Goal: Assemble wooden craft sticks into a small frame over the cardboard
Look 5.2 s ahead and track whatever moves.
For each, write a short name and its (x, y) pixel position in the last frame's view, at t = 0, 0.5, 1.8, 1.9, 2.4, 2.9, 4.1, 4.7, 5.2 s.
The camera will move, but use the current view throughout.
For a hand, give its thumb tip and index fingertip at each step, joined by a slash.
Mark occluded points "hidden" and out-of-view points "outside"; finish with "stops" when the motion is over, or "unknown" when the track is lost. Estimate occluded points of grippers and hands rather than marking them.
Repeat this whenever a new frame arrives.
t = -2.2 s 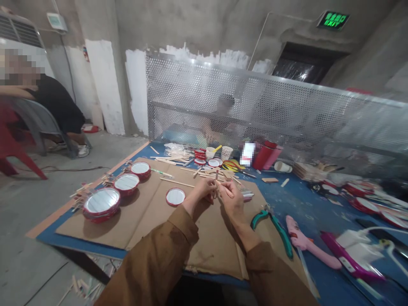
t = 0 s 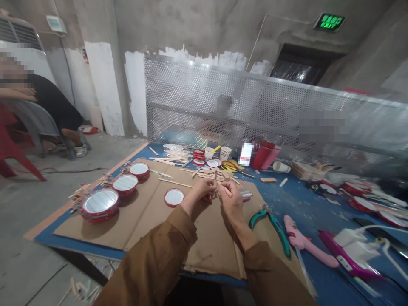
right hand: (219, 183)/(220, 186) (219, 184)/(219, 186) (230, 181)/(224, 190) (230, 181)/(224, 189) (226, 181)/(224, 187) stops

